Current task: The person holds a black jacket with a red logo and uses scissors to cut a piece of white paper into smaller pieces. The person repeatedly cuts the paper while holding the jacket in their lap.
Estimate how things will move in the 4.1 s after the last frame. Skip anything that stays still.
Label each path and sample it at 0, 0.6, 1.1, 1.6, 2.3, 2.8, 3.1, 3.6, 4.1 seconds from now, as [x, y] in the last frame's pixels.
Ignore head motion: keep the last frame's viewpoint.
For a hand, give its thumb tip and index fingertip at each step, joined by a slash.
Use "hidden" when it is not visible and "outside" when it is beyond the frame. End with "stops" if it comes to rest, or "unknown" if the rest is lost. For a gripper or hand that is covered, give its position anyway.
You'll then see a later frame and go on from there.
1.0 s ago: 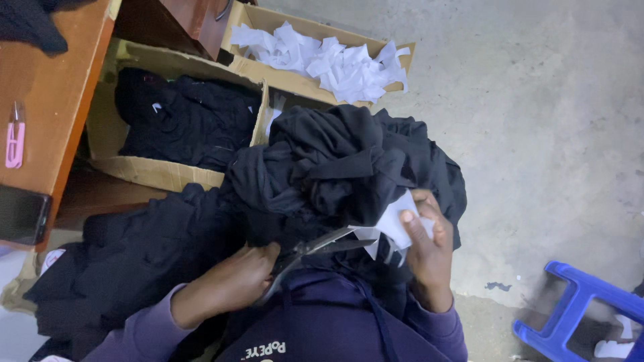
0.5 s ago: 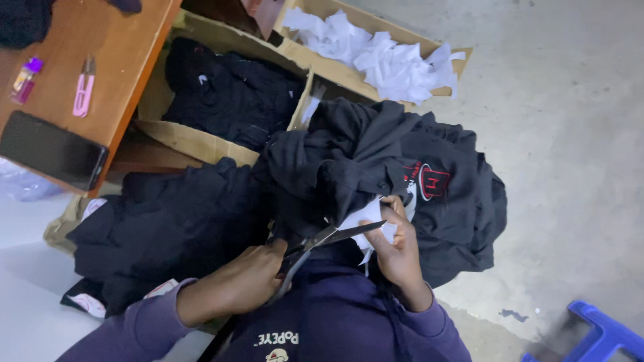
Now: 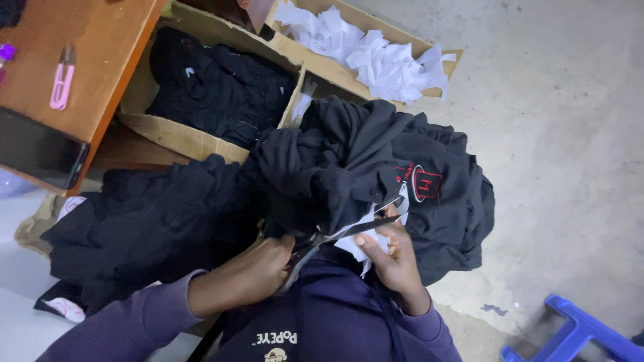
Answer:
large scissors: [318, 239] [354, 177] [221, 155] [75, 227] [366, 130] [360, 120] [356, 114] [349, 103] [377, 152]
white paper piece: [362, 237] [389, 249] [409, 216] [396, 204] hidden hidden hidden hidden hidden
black jacket with white backing patch: [322, 169] [328, 170] [277, 185] [169, 227] stops
black jacket with red logo: [433, 196] [433, 196] [433, 196] [433, 196] [433, 196] [433, 196] [433, 196] [435, 63] [452, 201]
cardboard box of white paper scraps: [362, 54] [362, 54] [362, 54] [362, 54] [372, 39] [355, 58] [353, 56] [361, 54] [361, 54]
left hand: [294, 274]/[291, 265] [355, 203]/[337, 168] [250, 213]/[235, 163] [111, 275]/[99, 241] [376, 169]/[380, 169] unknown
right hand: [360, 241]/[361, 245] [380, 251]/[397, 260] [406, 222]/[411, 222] [391, 231]/[394, 224] [403, 70]/[409, 69] [376, 99]/[378, 100] [381, 102]/[386, 98] [428, 111]/[430, 119] [374, 248]/[383, 255]

